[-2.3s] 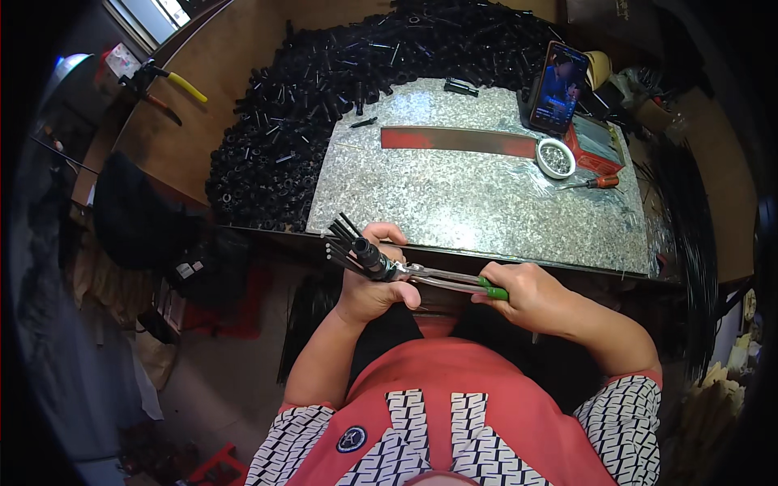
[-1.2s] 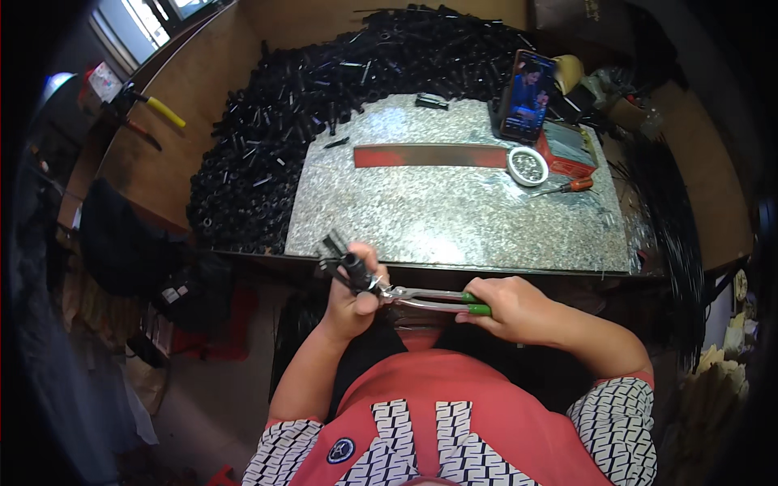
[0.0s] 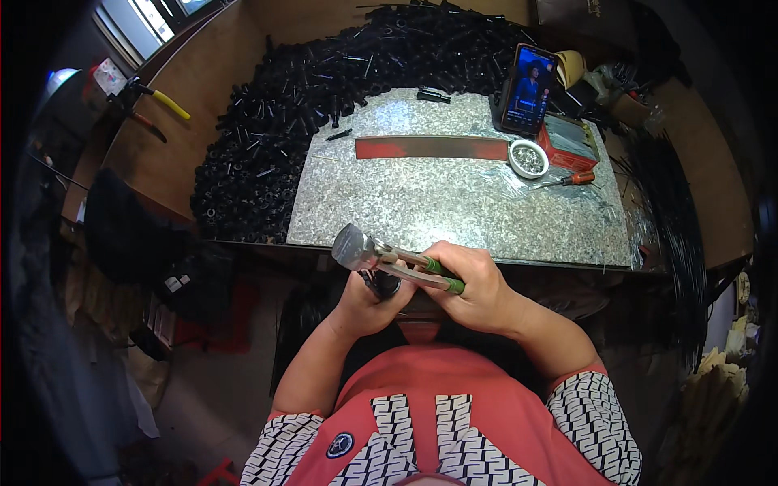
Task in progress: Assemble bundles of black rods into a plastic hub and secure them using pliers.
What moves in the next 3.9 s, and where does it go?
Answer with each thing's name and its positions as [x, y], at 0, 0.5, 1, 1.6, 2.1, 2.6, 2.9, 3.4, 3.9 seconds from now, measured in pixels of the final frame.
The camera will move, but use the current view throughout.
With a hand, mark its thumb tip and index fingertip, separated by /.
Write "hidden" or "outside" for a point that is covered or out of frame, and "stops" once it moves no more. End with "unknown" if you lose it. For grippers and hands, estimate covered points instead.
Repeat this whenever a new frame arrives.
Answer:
green-handled pliers: [399, 262] [397, 263] [401, 258] [469, 185] [452, 240] [444, 249] [445, 256] [449, 286] [445, 296]
bundle of black rods: [379, 283] [381, 285] [384, 276] [326, 255] [329, 259] [346, 252] [350, 250] [358, 267] [348, 270]
left hand: [411, 287]/[415, 270] [416, 286]/[409, 278] [416, 280]/[409, 272] [358, 292]/[358, 266] [386, 305]/[357, 271] [397, 296]/[364, 253] [403, 288]/[371, 251] [391, 316]/[384, 256] [392, 317]/[399, 267]
right hand: [422, 281]/[420, 267] [418, 278]/[419, 267] [416, 286]/[419, 271] [461, 250]/[477, 225] [490, 248]/[505, 238] [481, 239]/[496, 230] [489, 245]/[507, 249] [489, 301]/[502, 284] [484, 332]/[490, 284]

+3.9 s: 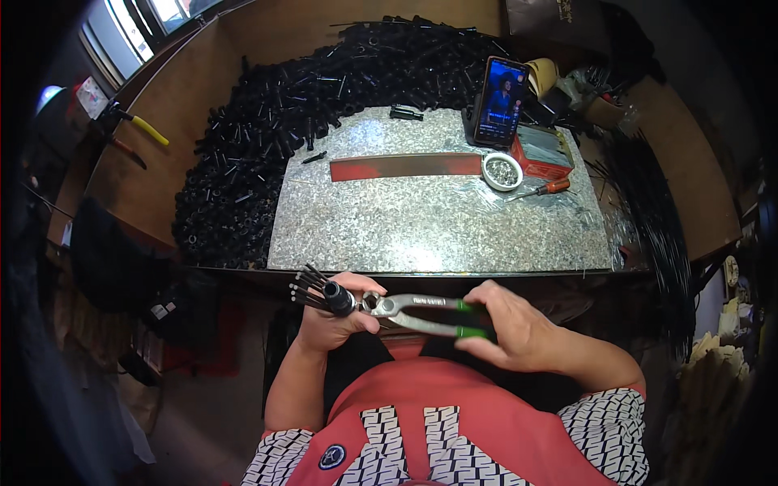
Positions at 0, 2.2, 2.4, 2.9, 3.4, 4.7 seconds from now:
green-handled pliers: [425, 315] [524, 222] [516, 160] [472, 156] [455, 160] [378, 291]
bundle of black rods: [328, 295] [329, 283] [316, 294] [296, 324] [315, 310] [319, 303]
left hand: [373, 339]/[378, 289] [379, 320]/[363, 271] [375, 328]/[355, 274] [360, 356]/[339, 288] [374, 339]/[352, 277] [364, 345]/[365, 294]
right hand: [466, 347]/[469, 300] [502, 240]/[505, 229] [521, 188]/[524, 185] [505, 175]/[509, 170] [466, 190]/[468, 192] [355, 309]/[360, 300]

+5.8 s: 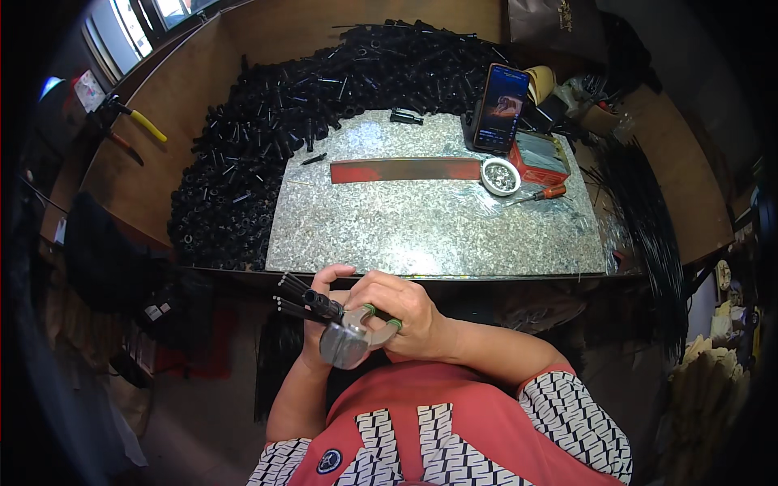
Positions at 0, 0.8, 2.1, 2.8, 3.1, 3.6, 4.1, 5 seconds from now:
green-handled pliers: [359, 332] [362, 293] [382, 309] [398, 319] [399, 311] [460, 234] stops
bundle of black rods: [311, 304] [284, 295] [323, 287] [316, 302] [302, 294] [242, 300] [432, 316] [347, 317]
left hand: [374, 320]/[345, 269] [326, 336]/[332, 269] [379, 326]/[361, 281] [377, 317]/[364, 310] [363, 297]/[348, 287] [246, 271]/[254, 300] [271, 282]/[314, 294] [320, 311]/[298, 275]
right hand: [360, 322]/[356, 308] [412, 315]/[391, 268] [448, 314]/[411, 273] [459, 321]/[419, 292] [438, 325]/[412, 282] [409, 297]/[409, 260] [443, 354]/[428, 300] [366, 365]/[382, 343]

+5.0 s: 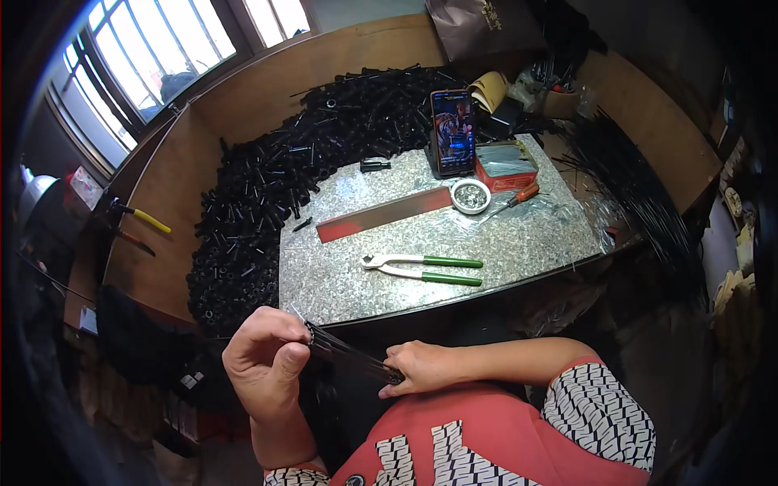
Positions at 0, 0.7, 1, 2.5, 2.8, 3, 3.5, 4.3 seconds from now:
bundle of black rods: [350, 356] [347, 337] [346, 333] [365, 304] [365, 303] [366, 302] [367, 299] [339, 311]
round black plastic hub: hidden hidden hidden hidden hidden hidden [244, 300] [282, 269]
left hand: [305, 350]/[289, 327] [323, 329]/[312, 327] [321, 324]/[311, 320] [191, 280]/[194, 280] [248, 307]/[242, 303] [253, 312]/[244, 303] [250, 298]/[241, 295] [290, 288]/[278, 254]
right hand: [385, 396]/[398, 375] [342, 358]/[368, 333] [340, 349]/[367, 329] [356, 294]/[367, 288] [359, 291]/[365, 285] [361, 290]/[364, 284] [362, 289]/[366, 284] [325, 298]/[330, 294]

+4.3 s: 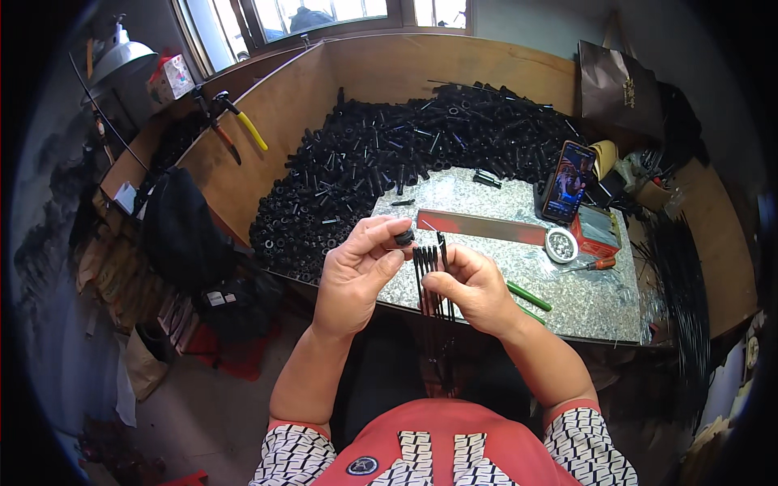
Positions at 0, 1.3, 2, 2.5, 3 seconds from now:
bundle of black rods: [434, 298] [433, 298] [437, 306] [445, 311] [444, 346]
round black plastic hub: [404, 237] [421, 246] [427, 261] [437, 264] [437, 307]
left hand: [402, 257]/[407, 222] [412, 256]/[424, 234] [417, 272]/[435, 247] [425, 276]/[443, 250] [426, 308]/[444, 289]
right hand: [427, 280]/[432, 279] [426, 280]/[423, 284] [437, 289]/[423, 298] [440, 292]/[437, 299] [440, 332]/[433, 331]

